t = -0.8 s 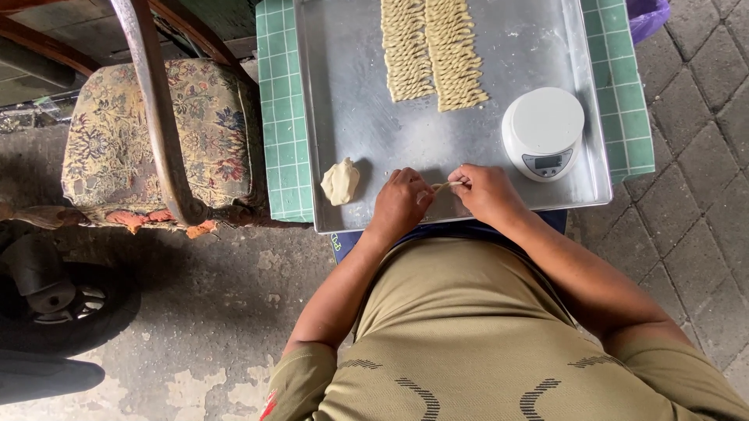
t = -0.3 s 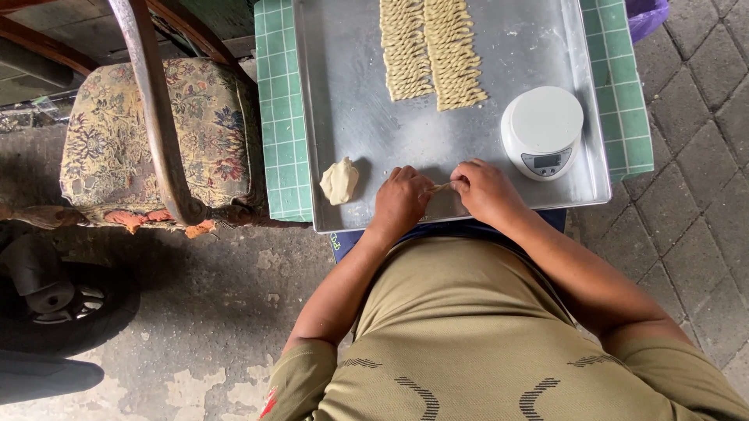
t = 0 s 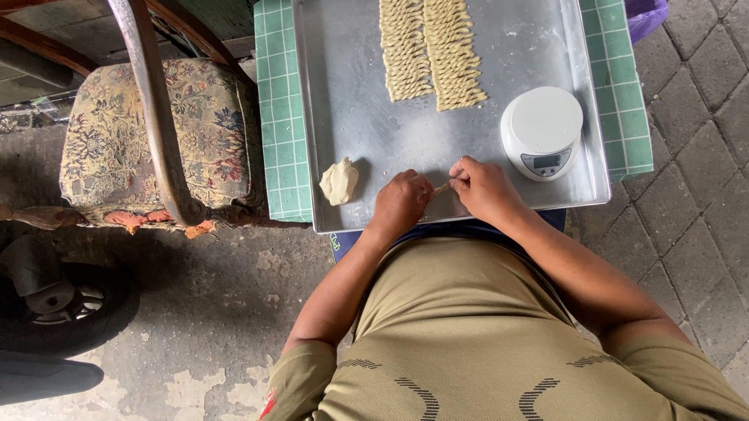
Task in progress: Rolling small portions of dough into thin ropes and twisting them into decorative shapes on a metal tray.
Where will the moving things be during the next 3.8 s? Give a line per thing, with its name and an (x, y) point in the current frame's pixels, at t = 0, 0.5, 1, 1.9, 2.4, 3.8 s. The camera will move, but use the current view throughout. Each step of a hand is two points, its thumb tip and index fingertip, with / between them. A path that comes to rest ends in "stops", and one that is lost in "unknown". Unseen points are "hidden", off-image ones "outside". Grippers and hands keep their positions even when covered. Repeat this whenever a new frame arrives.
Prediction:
small twisted dough rope: (440, 188) (440, 178) (434, 182) (436, 188) (425, 137) (413, 93)
left hand: (427, 194)/(427, 192) (421, 184)/(423, 181) (421, 184)/(422, 177) (422, 194)/(421, 189) (408, 141)/(408, 140) (374, 189)/(373, 172)
right hand: (451, 182)/(453, 176) (452, 183)/(451, 175) (447, 181)/(456, 181) (455, 182)/(458, 183) (443, 137)/(441, 136) (459, 218)/(455, 210)

